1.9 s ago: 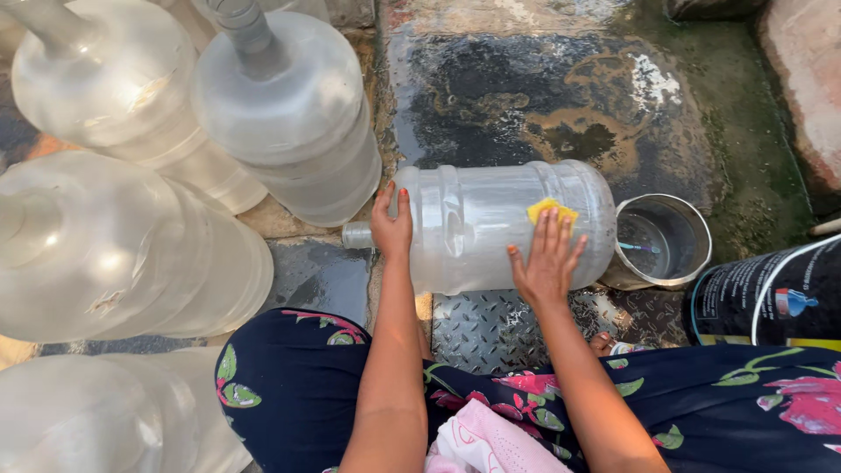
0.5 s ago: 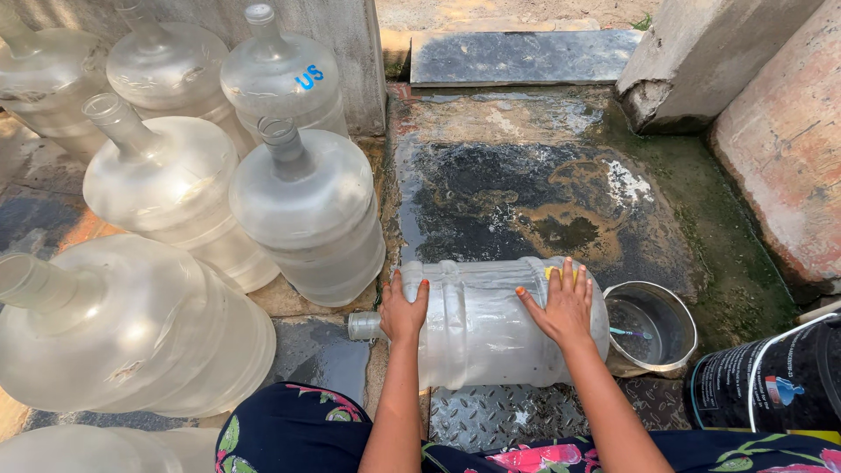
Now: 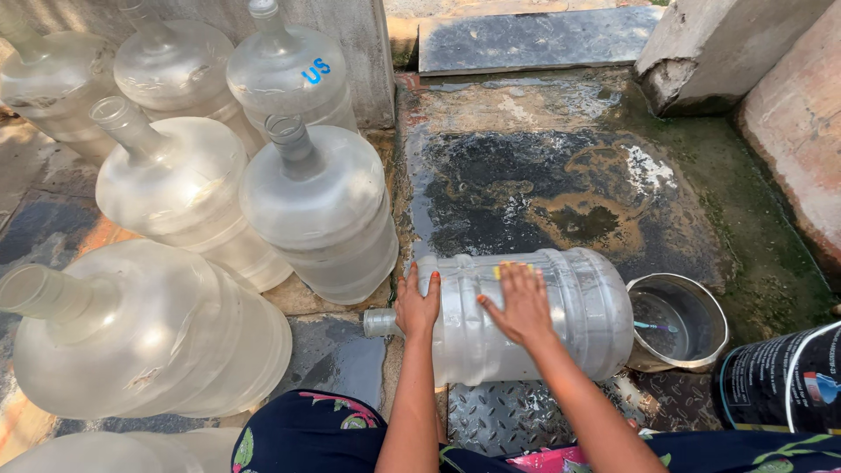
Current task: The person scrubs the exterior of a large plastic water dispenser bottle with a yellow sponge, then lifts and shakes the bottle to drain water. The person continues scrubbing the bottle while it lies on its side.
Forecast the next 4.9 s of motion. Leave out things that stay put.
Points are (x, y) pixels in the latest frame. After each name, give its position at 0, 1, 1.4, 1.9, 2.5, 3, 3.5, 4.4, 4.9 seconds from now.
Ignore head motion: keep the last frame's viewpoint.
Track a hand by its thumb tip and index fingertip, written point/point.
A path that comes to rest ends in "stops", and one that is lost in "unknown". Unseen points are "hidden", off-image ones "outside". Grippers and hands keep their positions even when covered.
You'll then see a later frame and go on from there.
large clear plastic water bottle: (506, 318) (508, 314) (509, 314) (510, 308) (508, 304) (512, 302) (506, 294) (508, 288) (512, 299)
yellow sponge: (513, 271) (579, 282) (508, 308) (637, 306) (630, 308) (613, 325) (636, 305) (619, 302) (628, 235)
left hand: (436, 277)/(410, 264) (433, 268)/(411, 258) (431, 268)/(408, 257) (434, 288)/(393, 268) (427, 281)/(398, 276) (427, 285)/(400, 282) (423, 280)/(397, 279) (422, 282)/(401, 278) (430, 284)/(406, 276)
right hand: (478, 294)/(504, 260) (542, 299)/(565, 269) (487, 333)/(506, 292) (636, 308)/(639, 310) (660, 298)/(655, 298) (608, 303)/(630, 294) (643, 298)/(653, 287) (623, 300)/(630, 298) (641, 231)/(634, 237)

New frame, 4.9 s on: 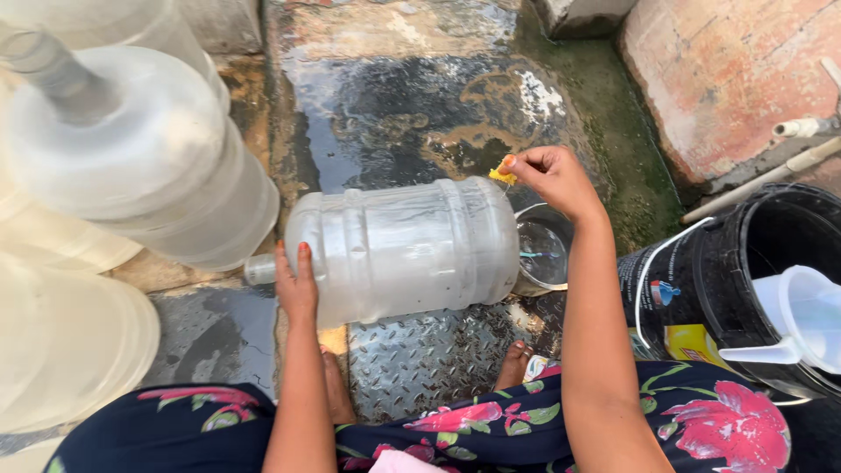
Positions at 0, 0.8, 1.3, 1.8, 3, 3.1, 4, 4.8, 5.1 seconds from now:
yellow sponge: (503, 172) (438, 216) (421, 231) (402, 241) (376, 267) (376, 262) (377, 256) (396, 239) (451, 228)
left hand: (304, 246)/(280, 239) (303, 250)/(274, 248) (308, 246)/(279, 244) (343, 252)/(345, 221) (358, 241)/(363, 235) (357, 240)/(363, 235) (358, 250)/(359, 234) (330, 240)/(323, 220) (327, 243)/(320, 222)
right hand: (514, 166)/(510, 173) (424, 228)/(446, 197) (421, 233)/(432, 224) (410, 229)/(414, 229) (374, 253)/(365, 229) (375, 253)/(368, 228) (389, 242)/(381, 224) (360, 285)/(395, 240) (421, 262)/(455, 226)

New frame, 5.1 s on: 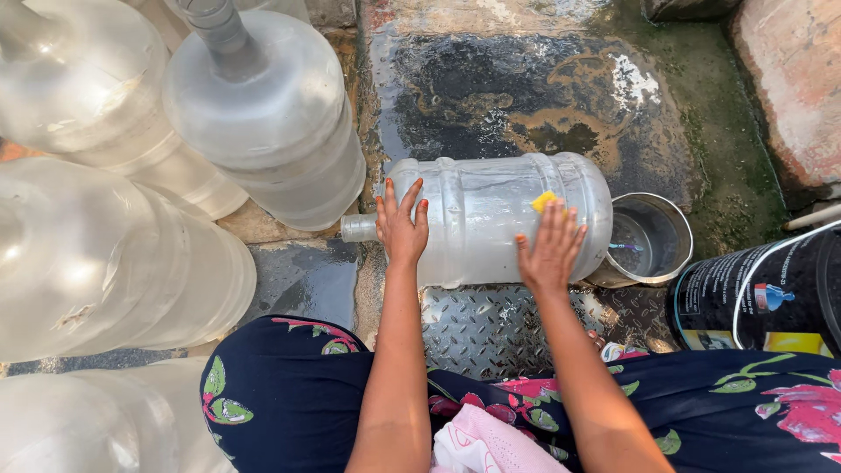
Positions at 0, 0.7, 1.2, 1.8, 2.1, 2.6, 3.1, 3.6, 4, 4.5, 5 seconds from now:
large clear plastic water bottle: (490, 219) (497, 237) (497, 246) (495, 240) (493, 239) (488, 229) (480, 231) (484, 224) (483, 218) (480, 241) (479, 237)
yellow sponge: (545, 202) (622, 210) (456, 241) (464, 209) (456, 176) (575, 201) (543, 223) (473, 262) (522, 240) (595, 208) (509, 182)
left hand: (427, 203)/(422, 183) (423, 227)/(380, 201) (419, 212)/(388, 193) (419, 202)/(398, 185) (417, 201)/(408, 188) (413, 191)/(402, 177) (408, 189)/(398, 176) (410, 183)/(400, 170) (399, 193)/(370, 191) (414, 203)/(381, 186) (414, 198)/(384, 184)
right hand: (512, 232)/(549, 201) (605, 208)/(614, 209) (437, 272)/(453, 232) (441, 251)/(452, 206) (439, 187)/(444, 173) (545, 221)/(570, 197) (521, 249)/(539, 217) (462, 313)/(470, 265) (597, 236)/(594, 248) (560, 215)/(600, 202) (482, 203)/(510, 175)

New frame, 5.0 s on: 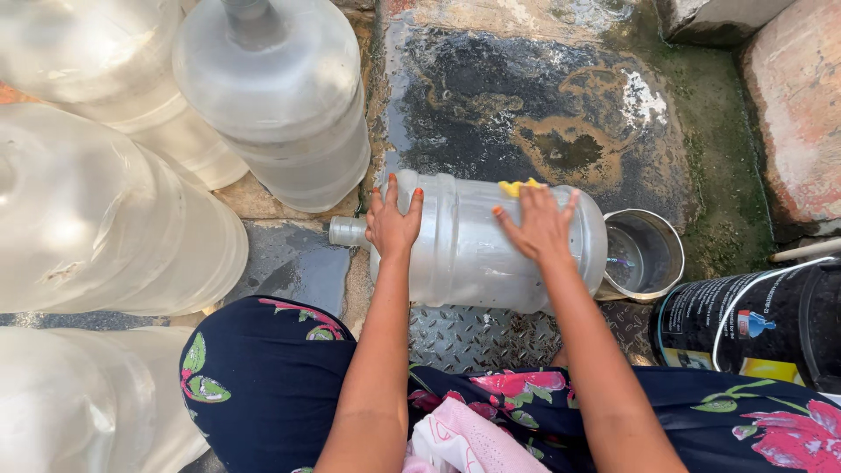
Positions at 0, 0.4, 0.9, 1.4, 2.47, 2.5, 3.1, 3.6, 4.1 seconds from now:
large clear plastic water bottle: (484, 242) (488, 239) (483, 237) (485, 239) (477, 279) (480, 273) (573, 182) (579, 189) (502, 210)
yellow sponge: (520, 188) (447, 208) (461, 226) (467, 255) (616, 383) stops
left hand: (421, 196)/(392, 178) (422, 190)/(396, 176) (421, 189)/(394, 172) (419, 188)/(395, 175) (330, 208)/(332, 205) (330, 198)/(329, 195) (280, 132)/(310, 9) (318, 181)/(272, 67) (367, 112)/(345, 72)
right hand: (490, 208)/(521, 182) (429, 240)/(440, 201) (439, 270)/(463, 223) (440, 301)/(465, 253) (595, 254)/(588, 276) (599, 253)/(588, 275) (757, 242)/(686, 224) (762, 295)/(747, 226) (636, 258)/(620, 254)

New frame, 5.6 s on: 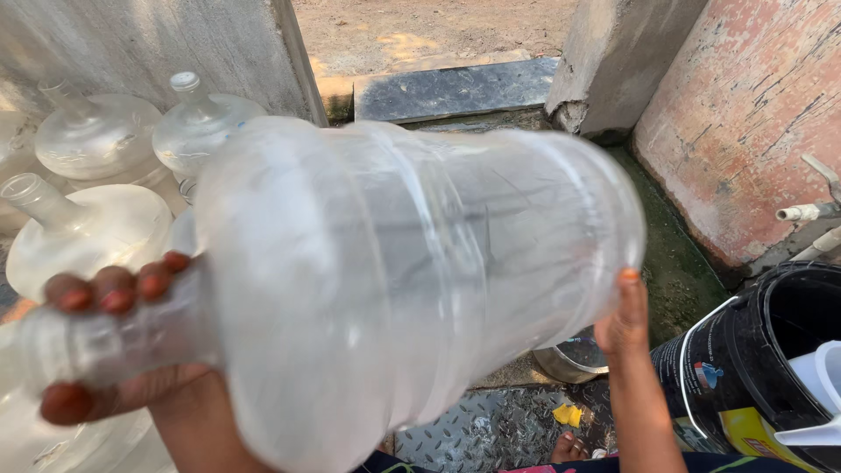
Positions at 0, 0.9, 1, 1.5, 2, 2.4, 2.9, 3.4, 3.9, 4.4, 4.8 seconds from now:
large clear plastic water bottle: (407, 276) (434, 263) (430, 312) (447, 287) (459, 304) (439, 334) (442, 263) (461, 275) (428, 291) (431, 285) (454, 259)
left hand: (123, 337)/(143, 282) (194, 293)/(213, 258) (289, 245)/(291, 237) (140, 288)/(177, 212) (157, 398)/(180, 320) (303, 240)/(307, 232) (259, 256)/(268, 236) (145, 304)/(181, 220) (178, 330)/(192, 281) (288, 231)/(292, 213) (213, 294)/(217, 258)
right hand: (621, 282)/(606, 251) (599, 283)/(586, 273) (552, 305)/(546, 307) (715, 261)/(615, 248) (641, 324)/(636, 284) (551, 307)/(549, 309) (590, 271)/(579, 276) (743, 298)/(645, 265) (599, 300)/(589, 283) (556, 288)/(546, 295) (646, 308)/(639, 258)

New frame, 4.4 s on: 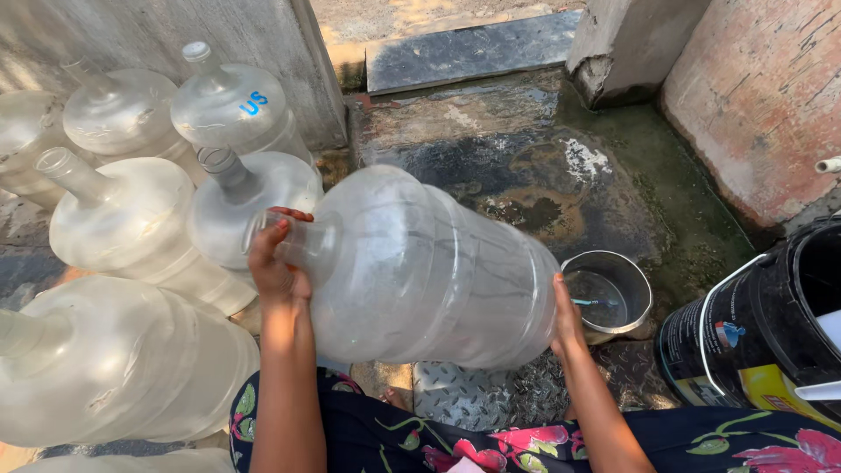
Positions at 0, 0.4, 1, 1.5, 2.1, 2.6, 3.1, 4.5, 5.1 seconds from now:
large clear plastic water bottle: (427, 273) (445, 248) (446, 166) (526, 200) (572, 124) (503, 303) (532, 157) (538, 178) (530, 168)
left hand: (273, 223)/(278, 204) (190, 293)/(193, 255) (248, 231)/(256, 221) (329, 223)/(342, 236) (286, 203)/(274, 176) (326, 217)/(325, 224) (263, 207)/(261, 184) (298, 199)/(318, 212) (292, 214)/(285, 193)
right hand: (560, 272)/(550, 279) (652, 293)/(647, 240) (628, 151)/(676, 78) (705, 179)/(719, 166) outside/(811, 137) (669, 224)/(633, 247) (815, 220)/(796, 149) (763, 212)/(709, 186) (770, 228)/(720, 190)

